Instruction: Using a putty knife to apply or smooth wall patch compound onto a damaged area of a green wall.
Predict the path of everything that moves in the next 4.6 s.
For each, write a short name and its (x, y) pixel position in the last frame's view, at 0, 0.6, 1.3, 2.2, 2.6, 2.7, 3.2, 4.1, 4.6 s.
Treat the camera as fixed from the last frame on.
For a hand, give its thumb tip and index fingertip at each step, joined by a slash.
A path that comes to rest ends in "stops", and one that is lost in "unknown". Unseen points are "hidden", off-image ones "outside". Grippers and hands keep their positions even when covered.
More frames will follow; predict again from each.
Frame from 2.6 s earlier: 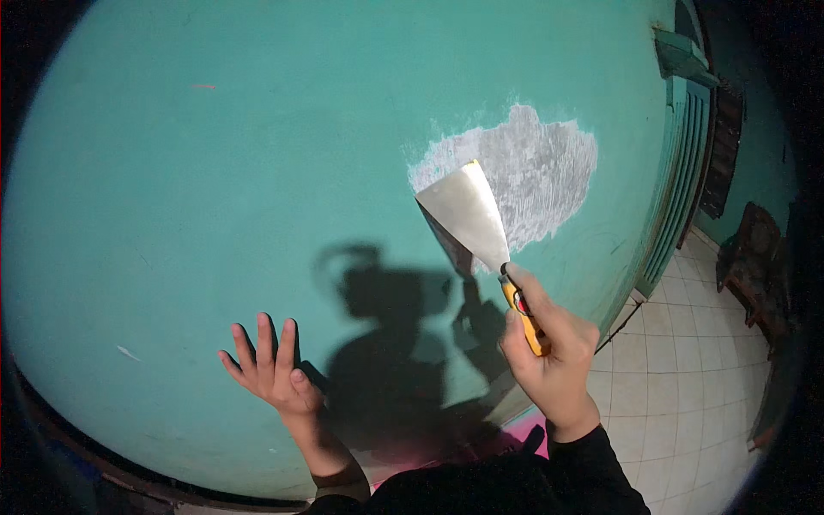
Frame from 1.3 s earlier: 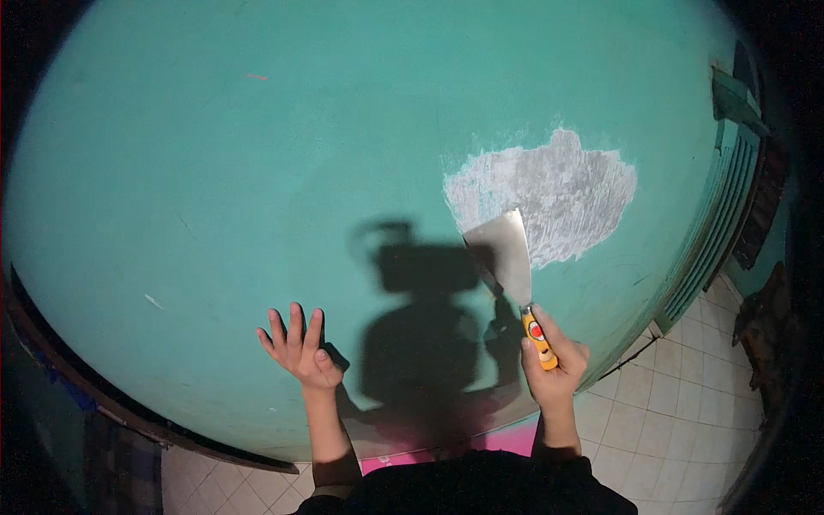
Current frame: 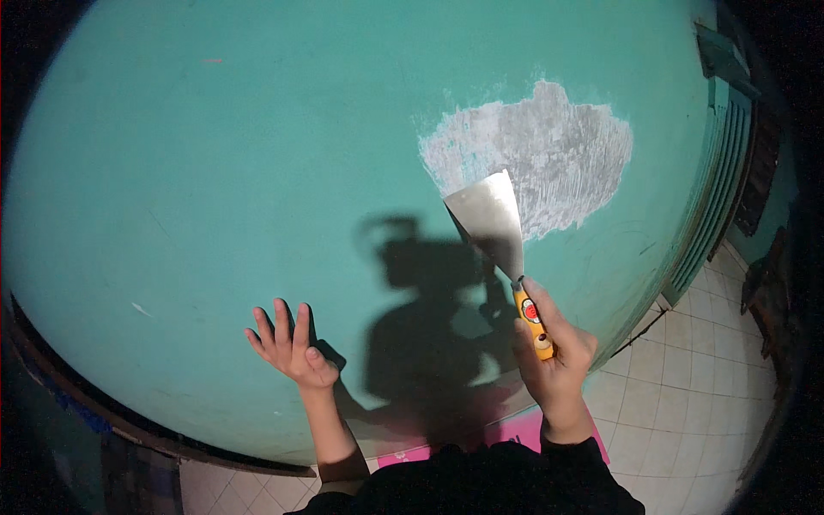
putty knife with yellow handle: (507, 260) (508, 261) (515, 261) (529, 274) (516, 263) (511, 258) (509, 261) (513, 256) (514, 256)
left hand: (308, 345)/(300, 301) (309, 348)/(301, 303) (302, 352)/(295, 307) (310, 258)/(307, 199) (311, 268)/(319, 214) (308, 274)/(317, 219) (303, 277)/(315, 222) unknown
right hand: (518, 321)/(531, 282) (521, 323)/(533, 281) (526, 319)/(536, 281) (546, 322)/(555, 289) (529, 311)/(538, 279) (524, 308)/(534, 276) (521, 309)/(529, 278) (526, 305)/(534, 273) (528, 306)/(537, 274)

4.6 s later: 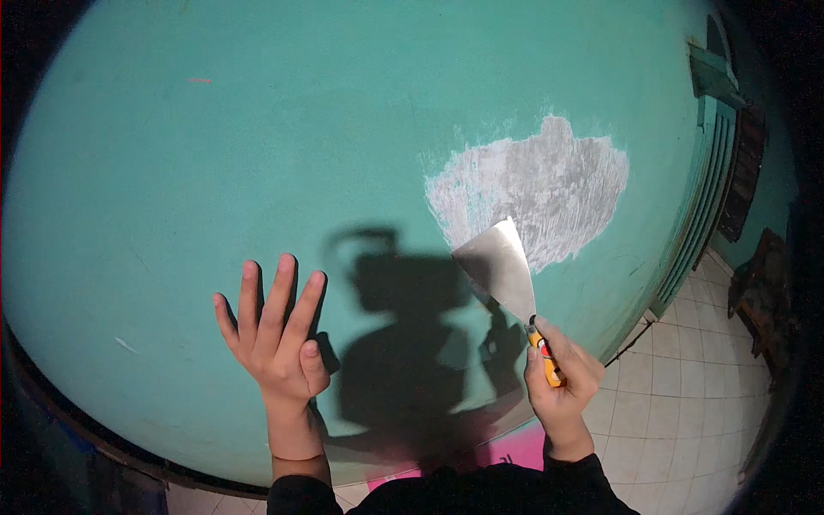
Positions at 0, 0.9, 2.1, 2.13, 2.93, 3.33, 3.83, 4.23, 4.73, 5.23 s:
putty knife with yellow handle: (520, 300) (514, 298) (518, 296) (518, 296) (533, 313) (531, 326) (533, 311) (531, 311) (517, 317) (524, 310)
right hand: (534, 348)/(543, 318) (527, 345)/(536, 315) (522, 342)/(531, 310) (524, 343)/(534, 311) (537, 365)/(553, 329) (537, 370)/(552, 340) (543, 362)/(558, 330) (542, 364)/(555, 329) (524, 368)/(540, 334) (535, 365)/(548, 328)

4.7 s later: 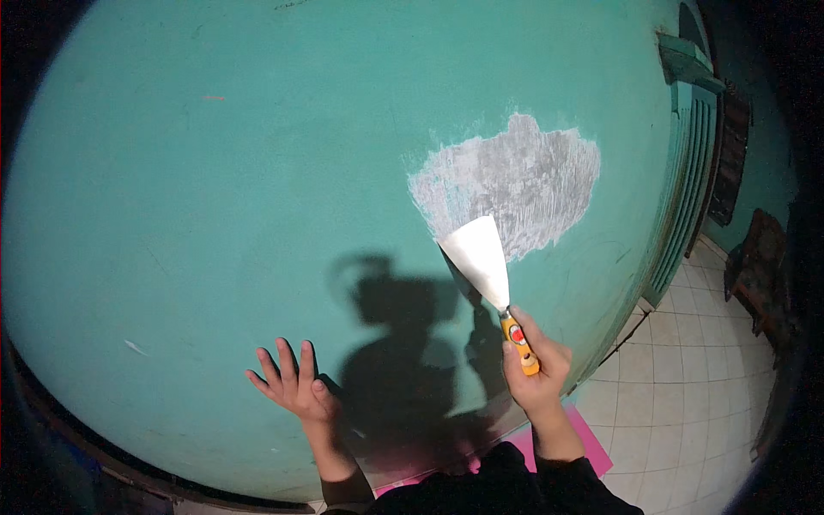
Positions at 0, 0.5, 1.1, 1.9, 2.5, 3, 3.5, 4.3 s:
putty knife with yellow handle: (496, 294) (500, 286) (502, 287) (495, 294) (495, 283) (498, 272) stops
left hand: (315, 379)/(304, 337) (313, 379)/(299, 339) (306, 373)/(294, 325) (308, 371)/(297, 326) (303, 371)/(295, 327) (303, 366)/(296, 324) stops
right hand: (507, 341)/(518, 307) (517, 336)/(524, 300) (518, 337)/(522, 300) (510, 343)/(518, 307) (512, 330)/(518, 295) (517, 320)/(520, 284) (515, 321)/(518, 286) (511, 321)/(514, 289)

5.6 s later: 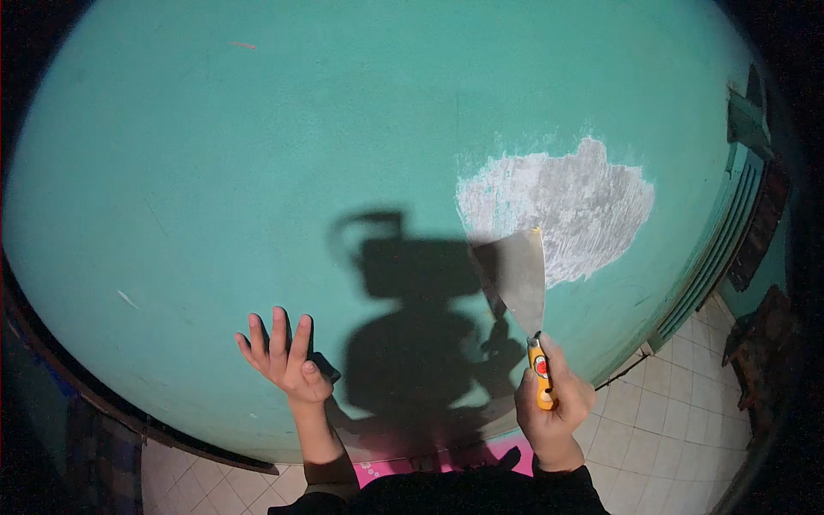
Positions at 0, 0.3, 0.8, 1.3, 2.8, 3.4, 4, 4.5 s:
right hand: (530, 368)/(545, 333) (534, 365)/(545, 331) (528, 369)/(545, 334) (530, 367)/(547, 332) (537, 354)/(546, 340) (533, 378)/(535, 361) stops

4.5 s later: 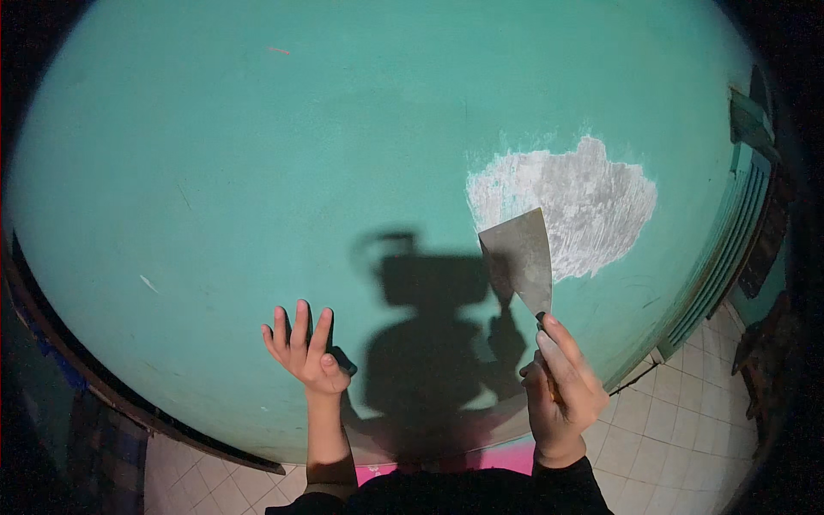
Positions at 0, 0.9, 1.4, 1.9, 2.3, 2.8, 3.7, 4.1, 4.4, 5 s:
right hand: (542, 358)/(541, 335) (536, 354)/(535, 332) (541, 359)/(538, 336) (539, 353)/(538, 338) (538, 358)/(535, 332) (538, 357)/(534, 333) (538, 360)/(529, 345) (536, 360)/(529, 346) (532, 356)/(530, 339) (533, 357)/(527, 345)

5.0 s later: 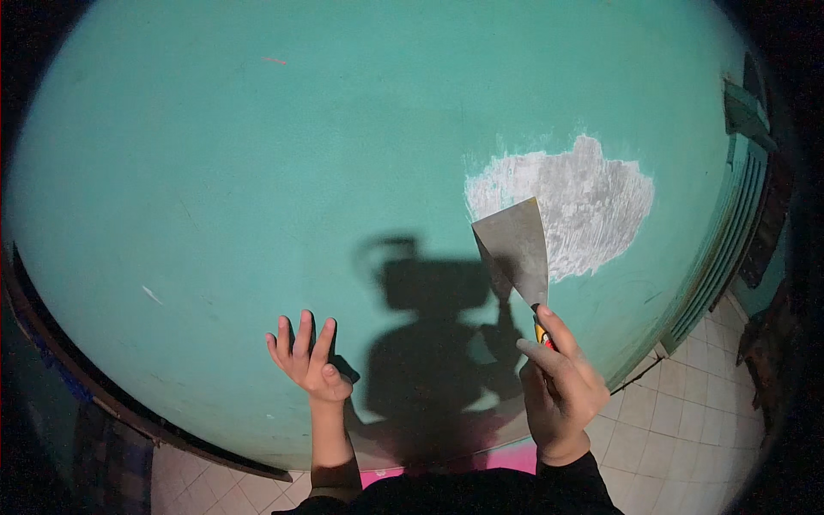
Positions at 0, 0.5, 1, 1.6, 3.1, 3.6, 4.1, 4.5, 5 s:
putty knife with yellow handle: (532, 290) (532, 291) (541, 289) (530, 314) (533, 300) (527, 301) (524, 300) (527, 302) (528, 290)
right hand: (534, 356)/(528, 344) (538, 357)/(534, 349) (547, 351)/(551, 335) (569, 342)/(570, 327) (541, 352)/(552, 325) (539, 362)/(543, 330) (532, 360)/(537, 328) (535, 362)/(544, 330) (533, 348)/(545, 318)

